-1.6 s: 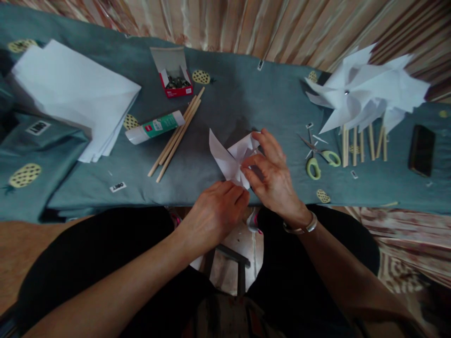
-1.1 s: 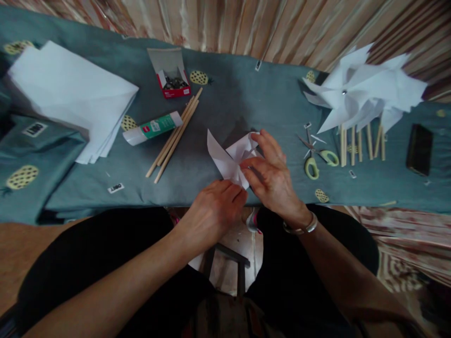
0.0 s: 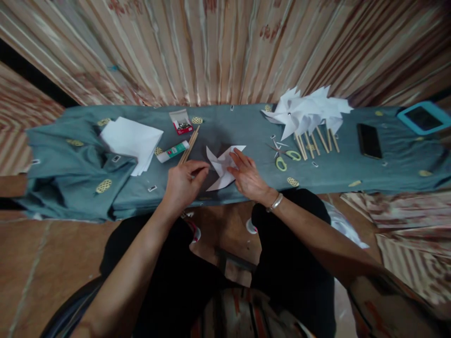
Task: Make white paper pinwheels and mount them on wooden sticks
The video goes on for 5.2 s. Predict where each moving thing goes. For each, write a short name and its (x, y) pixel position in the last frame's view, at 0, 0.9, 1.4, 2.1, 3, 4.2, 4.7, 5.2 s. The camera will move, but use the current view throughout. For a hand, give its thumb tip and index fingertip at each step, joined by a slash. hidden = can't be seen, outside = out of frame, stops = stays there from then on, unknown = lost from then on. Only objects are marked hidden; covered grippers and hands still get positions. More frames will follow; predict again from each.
white paper pinwheel: (224, 166) (225, 164) (237, 141) (231, 137) (244, 147) (238, 142) (234, 138) (237, 139)
left hand: (208, 169)/(212, 169) (223, 161)/(227, 164) (240, 143)/(239, 144) (235, 143)/(231, 143) (240, 152)/(240, 152) (240, 147)/(238, 147) (236, 140)/(232, 141) (241, 142)/(236, 142)
right hand: (233, 176)/(225, 173) (237, 173)/(225, 169) (249, 166)/(237, 145) (243, 161)/(237, 137) (243, 150)/(247, 144) (245, 148)/(255, 134) (254, 147)/(255, 138) (246, 150)/(244, 151)

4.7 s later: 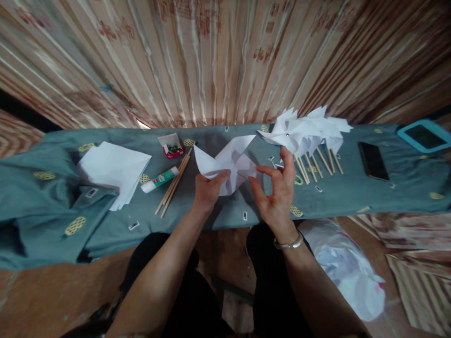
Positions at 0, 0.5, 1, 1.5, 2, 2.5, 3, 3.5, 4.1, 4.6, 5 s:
left hand: (232, 171)/(227, 170) (237, 174)/(232, 172) (236, 174)/(231, 170) (237, 175)/(231, 170) (238, 175)/(232, 170) (238, 174)/(231, 170) (236, 172)/(230, 169) (239, 175)/(232, 171) (240, 176)/(233, 172) (239, 176)/(232, 171) (227, 171)/(220, 168)
right hand: (252, 180)/(253, 171) (244, 181)/(242, 181) (244, 181)/(242, 182) (243, 181)/(245, 184) (243, 181)/(245, 184) (244, 180)/(245, 182) (242, 183)/(243, 181) (242, 181)/(244, 183) (243, 181)/(245, 183) (243, 181)/(244, 183) (252, 178)/(252, 171)

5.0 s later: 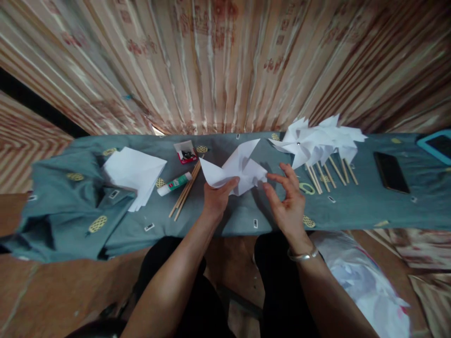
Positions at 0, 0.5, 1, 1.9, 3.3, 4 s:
white paper pinwheel: (236, 172) (230, 171) (235, 171) (237, 173) (116, 153) (119, 154)
left hand: (241, 178)/(233, 175) (233, 178)/(227, 174) (239, 180)/(232, 176) (242, 181)/(235, 176) (128, 159)/(106, 150) (130, 159)/(106, 150)
right hand: (264, 185)/(265, 179) (244, 189)/(245, 185) (247, 188)/(249, 187) (249, 187)/(249, 189) (187, 153)/(182, 153) (186, 153)/(179, 149)

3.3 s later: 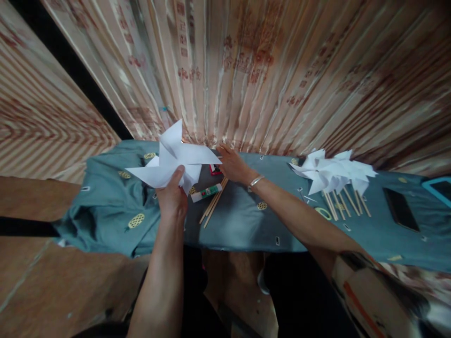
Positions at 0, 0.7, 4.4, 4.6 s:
white paper pinwheel: (176, 160) (178, 161) (189, 162) (190, 162)
left hand: (186, 166)/(167, 156) (188, 166)/(166, 155) (195, 168)/(182, 160) (195, 168)/(182, 159)

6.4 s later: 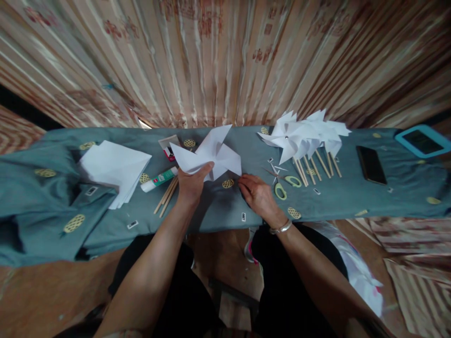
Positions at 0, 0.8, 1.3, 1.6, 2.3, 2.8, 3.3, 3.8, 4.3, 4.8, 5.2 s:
white paper pinwheel: (210, 158) (214, 159) (233, 172) (231, 172) (230, 174) (230, 176) (228, 177) (227, 177) (226, 177) (226, 176) (226, 174)
left hand: (216, 162)/(205, 159) (217, 165)/(209, 161) (235, 180)/(228, 175) (233, 180)/(227, 175) (234, 183)/(229, 181) (235, 184)/(229, 184) (234, 185)/(229, 182) (234, 185)/(229, 182) (234, 185)/(228, 182) (234, 185)/(229, 182) (233, 183)/(227, 178)
right hand: (240, 184)/(233, 184) (250, 184)/(248, 187) (240, 182)/(238, 184) (239, 182)/(238, 183) (239, 183)/(239, 184) (238, 185)/(238, 185) (237, 185)/(237, 185) (236, 186)/(237, 186) (237, 186)/(237, 186) (234, 183)/(236, 185) (233, 181)/(236, 183)

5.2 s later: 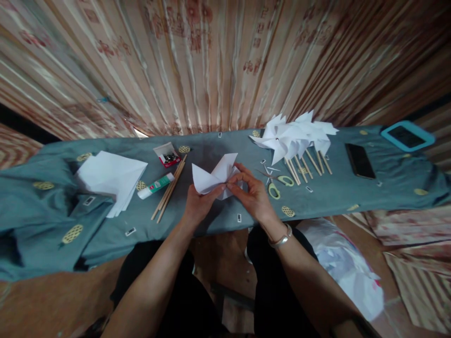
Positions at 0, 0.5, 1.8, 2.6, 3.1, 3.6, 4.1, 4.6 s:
white paper pinwheel: (220, 177) (223, 181) (223, 179) (220, 178) (222, 187) (229, 203) (228, 209) (224, 205)
small metal thumbtack: (226, 184) (227, 185) (225, 182) (222, 180) (224, 188) (232, 203) (230, 207) (226, 204)
right hand: (227, 184)/(229, 186) (227, 185)/(245, 158) (224, 182)/(242, 158) (223, 180)/(248, 155) unknown

